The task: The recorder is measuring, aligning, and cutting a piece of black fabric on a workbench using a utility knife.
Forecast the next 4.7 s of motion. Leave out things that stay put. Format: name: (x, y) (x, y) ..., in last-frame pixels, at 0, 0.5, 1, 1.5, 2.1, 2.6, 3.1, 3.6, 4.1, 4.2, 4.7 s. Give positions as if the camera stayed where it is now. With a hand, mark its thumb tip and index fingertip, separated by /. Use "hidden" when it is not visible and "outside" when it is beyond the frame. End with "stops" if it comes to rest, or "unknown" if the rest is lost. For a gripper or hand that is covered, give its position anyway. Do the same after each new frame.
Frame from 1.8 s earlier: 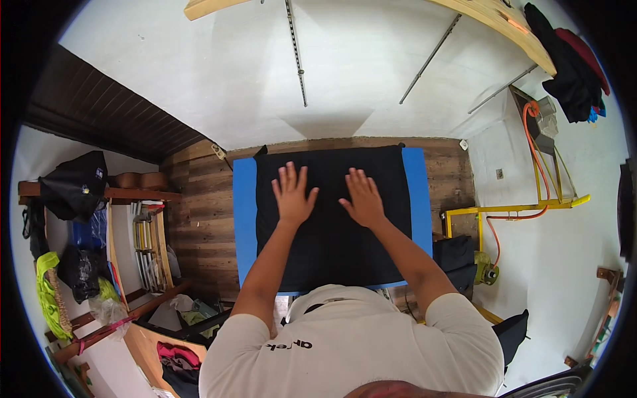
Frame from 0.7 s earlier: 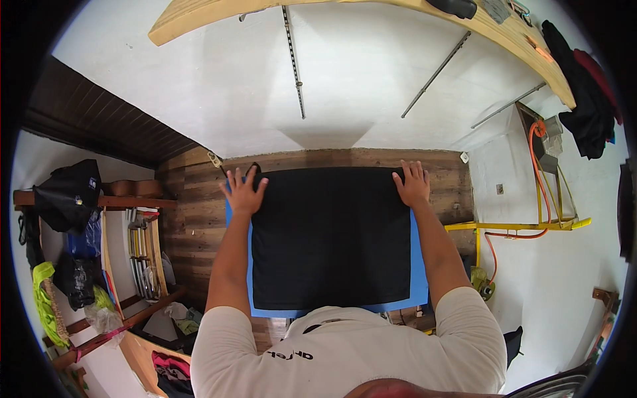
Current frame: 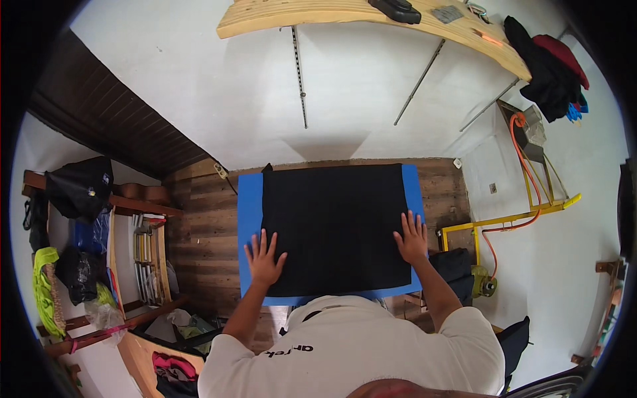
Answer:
left hand: (287, 253)/(277, 233) (291, 280)/(274, 260) (279, 286)/(270, 282) (294, 275)/(293, 270) (302, 268)/(301, 269) (302, 266)/(302, 266) (298, 266)/(292, 264) (287, 264)/(286, 266) (296, 275)/(289, 261) (295, 278)/(290, 261) (289, 286)/(287, 267)
right hand: (395, 232)/(403, 213) (378, 273)/(388, 252) (356, 273)/(357, 262) (295, 268)/(297, 271) (301, 270)/(304, 270) (305, 269)/(310, 265) (308, 264)/(313, 257) (305, 267)/(301, 260) (307, 270)/(305, 260) (310, 273)/(307, 260) (319, 278)/(315, 258)

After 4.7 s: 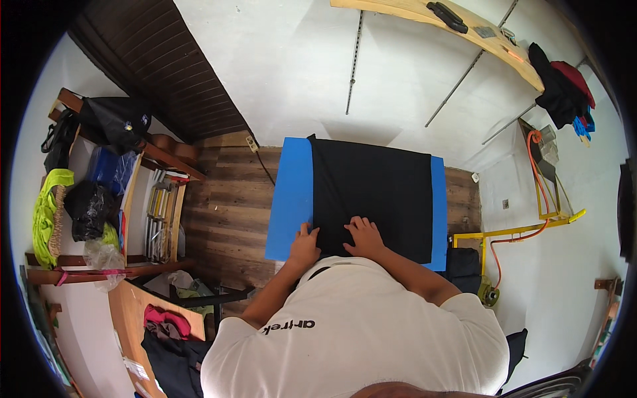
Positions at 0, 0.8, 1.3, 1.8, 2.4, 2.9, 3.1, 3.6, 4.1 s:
left hand: (315, 247)/(316, 229) (329, 182)/(320, 163) (335, 263)/(332, 241) (330, 267)/(335, 248) (327, 266)/(326, 240) (335, 271)/(322, 236) stops

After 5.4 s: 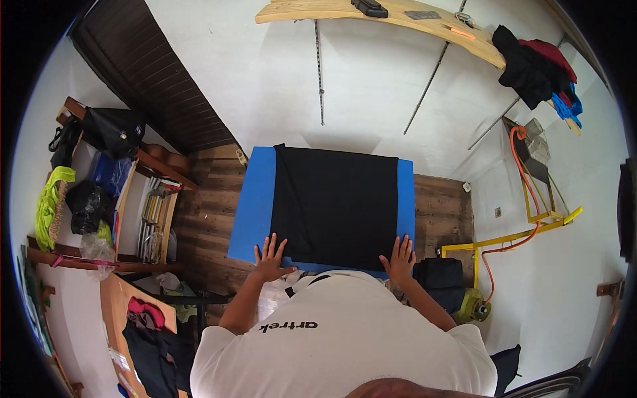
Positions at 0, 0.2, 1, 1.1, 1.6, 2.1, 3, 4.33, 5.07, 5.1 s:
black fabric: (335, 206) (335, 206) (336, 207) (335, 207) (331, 206) (330, 169) (354, 198) (331, 195) (352, 190) (354, 190)
right hand: (381, 257)/(399, 238) (381, 257)/(399, 238) (385, 255)/(396, 255) (386, 256)/(397, 258) (396, 252)/(398, 260) (440, 194)/(436, 206) (350, 236)/(336, 247) (296, 223)/(299, 244) (362, 211)/(360, 230) (365, 211)/(363, 229)

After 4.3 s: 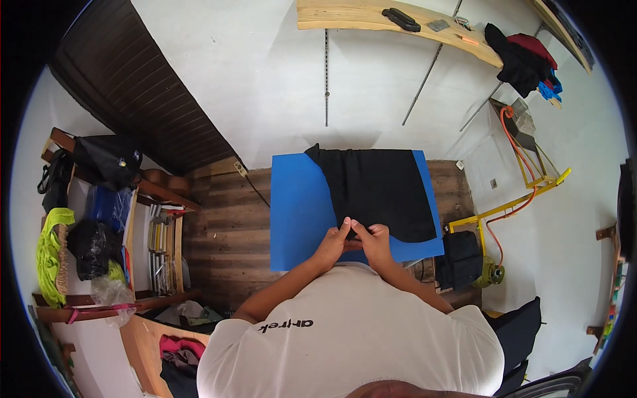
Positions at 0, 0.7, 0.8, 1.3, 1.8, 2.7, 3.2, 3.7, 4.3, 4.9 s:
black fabric: (376, 191) (393, 184) (395, 184) (396, 189) (385, 189) (381, 188) (380, 187) (379, 184) (377, 173) (374, 170)
left hand: (347, 218)/(359, 236) (392, 219)/(388, 241) (394, 220)/(389, 242) (391, 225)/(401, 229) (372, 226)/(381, 237) (365, 214)/(383, 222) (381, 226)/(382, 236) outside unknown
right hand: (355, 221)/(360, 240) (406, 201)/(406, 217) (408, 200)/(408, 216) (409, 199)/(407, 215) (404, 195)/(401, 209) (375, 214)/(375, 224) (387, 211)/(386, 222) (399, 207)/(401, 222) (395, 202)/(392, 212) (387, 196)/(387, 215)

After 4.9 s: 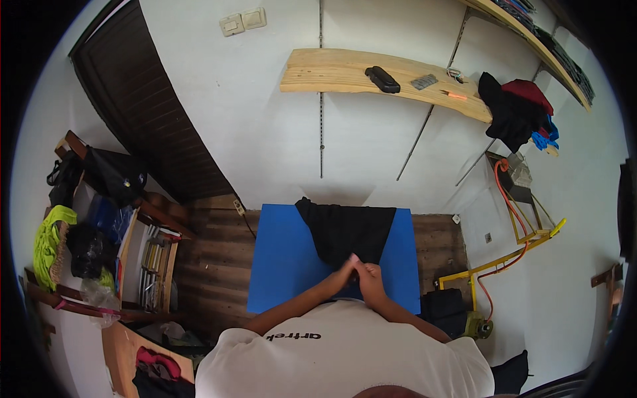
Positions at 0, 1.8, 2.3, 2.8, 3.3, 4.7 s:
left hand: (350, 258)/(362, 274) (334, 269)/(327, 262) (322, 261)/(320, 262) (329, 264)/(322, 261) (335, 268)/(317, 261) (333, 270)/(311, 266)

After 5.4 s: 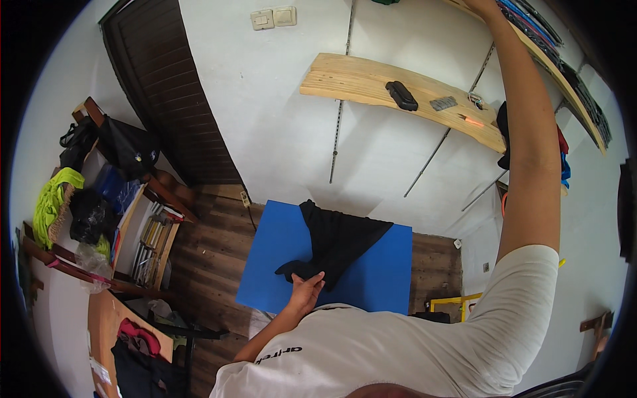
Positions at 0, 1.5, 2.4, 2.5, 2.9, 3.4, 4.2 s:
black fabric: (336, 240) (340, 242) (341, 250) stops
left hand: (323, 274)/(305, 271) (329, 265)/(328, 270) (334, 266)/(350, 288) (333, 262)/(351, 282) (327, 267)/(353, 276) (328, 268)/(354, 274) (326, 269)/(349, 273)
right hand: outside (331, 290)/(325, 290) (343, 280)/(340, 289) (348, 278)/(343, 288) (360, 271)/(353, 283) (366, 269)/(359, 276) (384, 265)/(374, 278)

